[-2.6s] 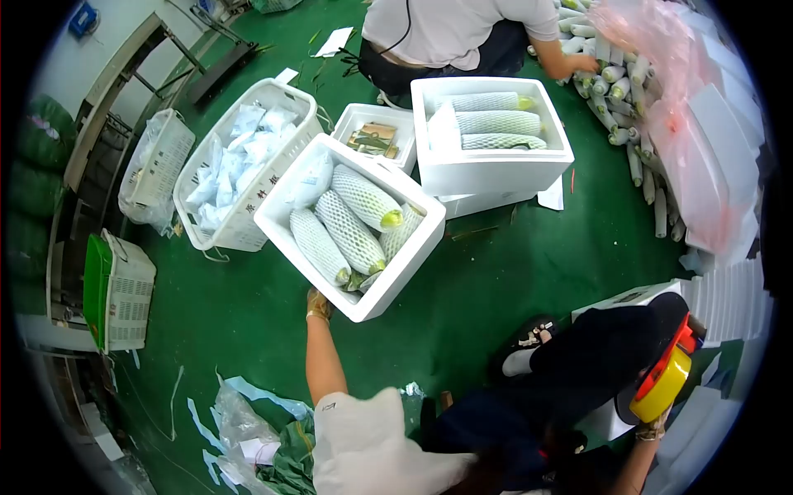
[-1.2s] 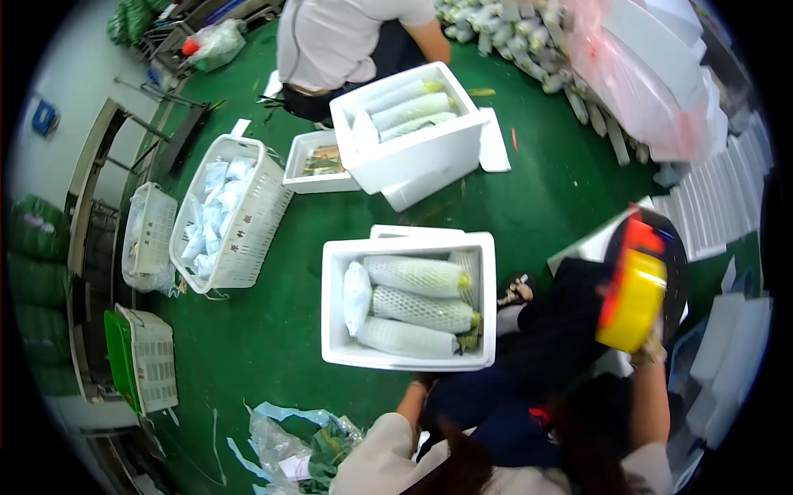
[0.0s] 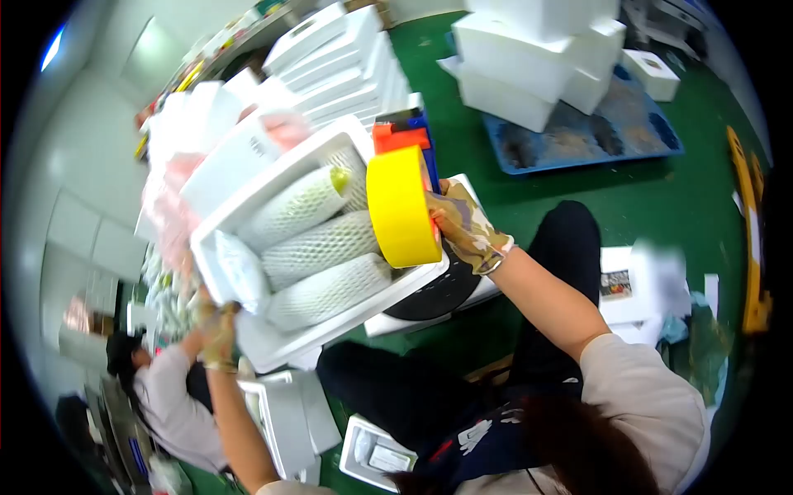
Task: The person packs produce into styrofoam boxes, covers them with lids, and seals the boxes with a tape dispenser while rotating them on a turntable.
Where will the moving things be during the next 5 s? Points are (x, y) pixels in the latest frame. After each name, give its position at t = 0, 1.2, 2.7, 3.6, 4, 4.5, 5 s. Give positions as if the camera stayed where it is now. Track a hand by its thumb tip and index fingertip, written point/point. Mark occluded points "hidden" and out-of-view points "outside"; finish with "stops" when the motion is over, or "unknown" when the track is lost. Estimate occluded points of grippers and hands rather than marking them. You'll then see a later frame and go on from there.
white foam box of netted produce: (316, 247) hidden (418, 231) (418, 231) (418, 231) (444, 210) (464, 142)
tape dispenser with yellow tape: (403, 196) (640, 349) (512, 249) (552, 227) (478, 216) (489, 152) (467, 145)
white foam lid with label: (632, 285) (632, 285) (286, 338) (357, 243) (396, 239) (415, 239) (424, 211)
white foam lids with label: hidden hidden (261, 288) (361, 344) stops
left hand: (225, 307)/(211, 304) (622, 228)/(609, 215) (269, 354)/(267, 356) (310, 204)/(297, 194) (390, 192)/(375, 181) (378, 186)/(360, 183) (424, 148)/(409, 157)
right hand: (406, 204)/(393, 195) (643, 343)/(640, 340) (511, 256)/(490, 232) (555, 210)/(529, 201) (479, 222)/(476, 218) (497, 152)/(498, 155) (475, 139)/(472, 123)

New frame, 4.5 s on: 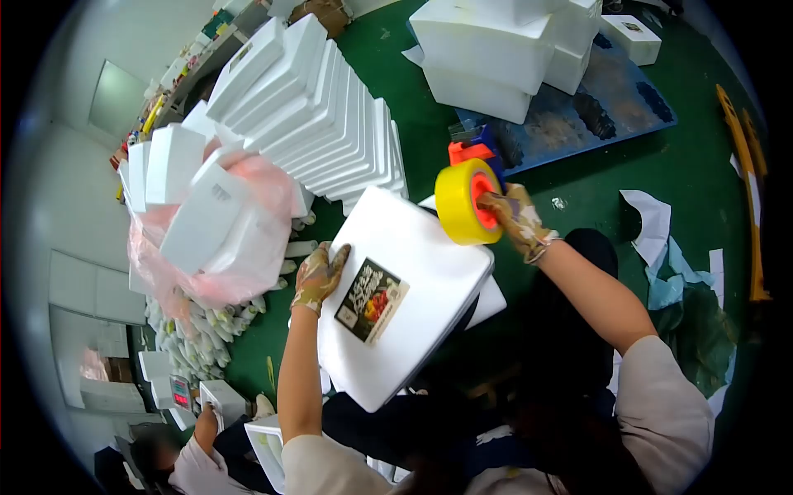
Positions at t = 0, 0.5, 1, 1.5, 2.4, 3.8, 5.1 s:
white foam box of netted produce: (415, 309) (432, 215) (417, 220) (429, 231) (402, 282) (386, 270) (380, 332)
tape dispenser with yellow tape: (468, 192) (442, 174) (434, 180) (451, 194) (469, 195) (555, 291) (462, 407)
white foam lid with label: (396, 297) (401, 268) (395, 266) (402, 274) (395, 273) (342, 265) (359, 302)
black round turntable: hidden (464, 230) (464, 230) (467, 243) (471, 265) (448, 281) (433, 272)
left hand: (345, 244)/(327, 237) (390, 192)/(375, 201) (387, 192)/(376, 206) (384, 193)/(373, 208) (417, 315)/(389, 272) (346, 170)/(340, 160) (387, 278)/(374, 253)
right hand: (477, 195)/(479, 191) (450, 167)/(445, 143) (435, 169)/(421, 151) (464, 184)/(446, 169) (476, 186)/(470, 167) (572, 281)/(561, 247) (471, 390)/(455, 374)

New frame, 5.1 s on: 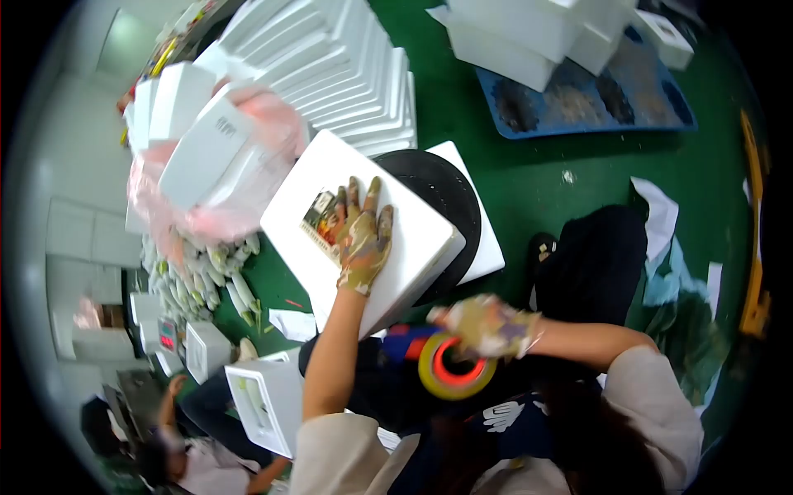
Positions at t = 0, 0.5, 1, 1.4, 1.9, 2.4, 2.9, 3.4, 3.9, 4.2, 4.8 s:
white foam box of netted produce: (372, 247) (376, 230) (325, 200) (325, 209) (367, 209) (350, 199) (357, 207) (346, 209) (350, 202) (336, 209) (336, 209)
tape dispenser with yellow tape: (449, 360) (396, 149) (430, 120) (445, 143) (533, 183) (505, 165) (548, 274) (467, 288) (529, 247) (503, 140) (451, 134)
white foam lid with label: (353, 231) (369, 225) (276, 140) (285, 157) (340, 179) (405, 207) (396, 178) (396, 179) (422, 200) (425, 219) (425, 219)
black round turntable: (434, 210) (435, 203) (435, 203) (425, 256) (435, 227) (446, 242) (442, 232) (427, 240) stops
left hand: (386, 211)/(375, 183) (392, 338)/(379, 322) (272, 307)/(284, 310) (396, 232)/(403, 139) (337, 91)/(313, 96) (390, 117)/(374, 73) (325, 89)/(300, 96) (319, 93)/(300, 103) (283, 105)/(269, 99) (248, 300)/(249, 284) (328, 337)/(322, 322)
right hand: (460, 342)/(446, 321) (415, 136)/(389, 114) (423, 117)/(403, 96) (440, 136)/(417, 120) (542, 177)/(515, 144) (517, 157)/(489, 131) (561, 260)/(539, 226) (467, 281)/(447, 254) (553, 241)/(544, 194) (532, 124)/(517, 78) (474, 120)/(445, 83)

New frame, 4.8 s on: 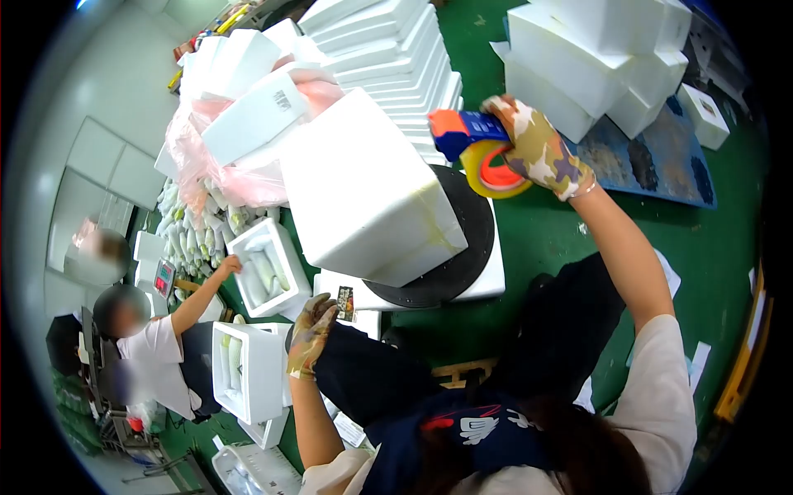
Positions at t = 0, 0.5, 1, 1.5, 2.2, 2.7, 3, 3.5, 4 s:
white foam box of netted produce: (372, 192) (362, 180) (325, 205) (360, 205) (425, 221) (399, 198) (408, 179) (444, 179) (462, 158)
tape dispenser with yellow tape: (486, 153) (423, 123) (428, 132) (437, 169) (570, 293) (559, 276) (547, 234) (557, 305) (477, 280)
white foam lid with label: (446, 217) (416, 151) (362, 184) (408, 201) (420, 156) (344, 214) (424, 215) (470, 211) (486, 184)
black round turntable: (440, 247) (440, 247) (440, 247) (455, 224) (449, 250) (447, 261) (437, 259) (445, 252) (457, 248)
left hand: (330, 307)/(328, 294) (378, 273)/(366, 265) (268, 199)/(269, 205) (396, 273)/(407, 234) (509, 199)/(502, 168) (325, 130)/(319, 137) (313, 186)/(303, 172) (468, 190)/(464, 162) (469, 182)/(464, 158)
right hand: (507, 147)/(491, 110) (442, 123)/(423, 97) (437, 121)/(426, 93) (444, 166)/(434, 144) (575, 292)/(563, 260) (568, 273)/(553, 240) (556, 226)/(553, 209) (565, 296)/(549, 271) (480, 272)/(453, 251)

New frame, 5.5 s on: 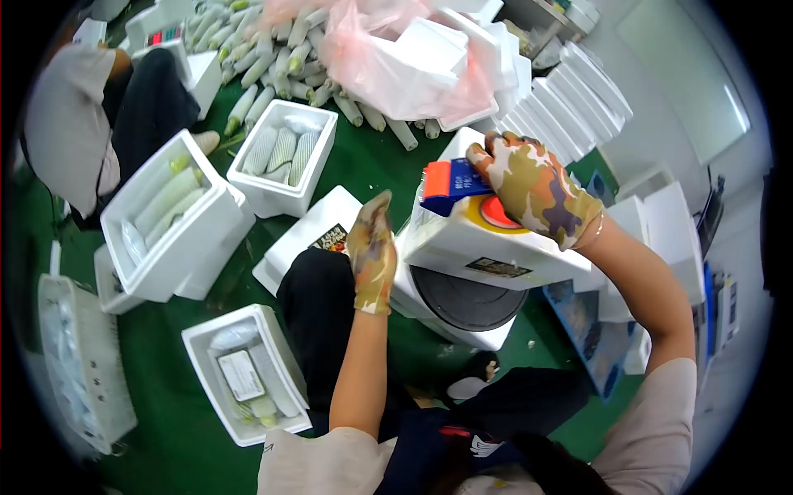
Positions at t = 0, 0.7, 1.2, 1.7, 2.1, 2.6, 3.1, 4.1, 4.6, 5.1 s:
white foam box of netted produce: (483, 229) (503, 200) (565, 210) (566, 213) (578, 222) (562, 223) (585, 227) (561, 220) (492, 223) (500, 265)
tape dispenser with yellow tape: (471, 194) (489, 210) (502, 208) (541, 218) (625, 276) (631, 265) (591, 258) (614, 261) (574, 285) (569, 365)
white foam lid with label: (496, 262) (513, 256) (528, 258) (544, 261) (564, 260) (559, 260) (584, 256) (564, 267) (480, 264) (508, 275)
black round turntable: (465, 295) (465, 295) (465, 295) (465, 295) (465, 295) (464, 304) (472, 259) stops
left hand: (380, 210)/(386, 197) (495, 246)/(458, 199) (460, 225)/(448, 192) (511, 161)/(513, 168) (523, 171)/(524, 174) (511, 172)/(511, 171) (552, 192)/(561, 191) (555, 255)/(565, 217) (399, 207)/(402, 201) (461, 192)/(460, 170)
right hand: (490, 187)/(483, 157) (505, 213)/(504, 187) (515, 204)/(518, 196) (553, 215)/(561, 211) (639, 281)/(636, 258) (642, 267)/(642, 248) (596, 263)/(598, 247) (611, 254)/(609, 241) (564, 266)/(557, 259) (585, 321)/(573, 310)

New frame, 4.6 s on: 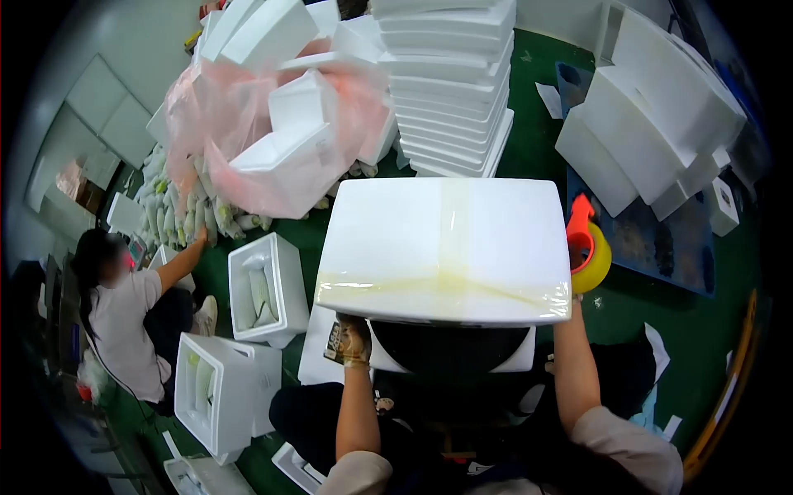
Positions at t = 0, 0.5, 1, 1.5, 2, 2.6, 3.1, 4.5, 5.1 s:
white foam box of netted produce: (444, 250) (467, 300) (685, 12) (696, 33) (696, 33) (696, 33) hidden hidden hidden
tape dispenser with yellow tape: (586, 247) (611, 363) hidden (659, 270) (588, 275) (535, 381) (377, 348) (347, 399) (351, 412)
white foam lid with label: (444, 312) (456, 330) hidden hidden hidden hidden hidden hidden hidden
white foam box of produce with packet: (297, 468) (297, 468) (297, 468) (297, 468) (297, 468) (302, 478) (306, 487) stops
left hand: (334, 310)/(342, 295) (352, 280)/(341, 256) unknown
right hand: (559, 236)/(550, 228) (613, 298)/(593, 290) unknown

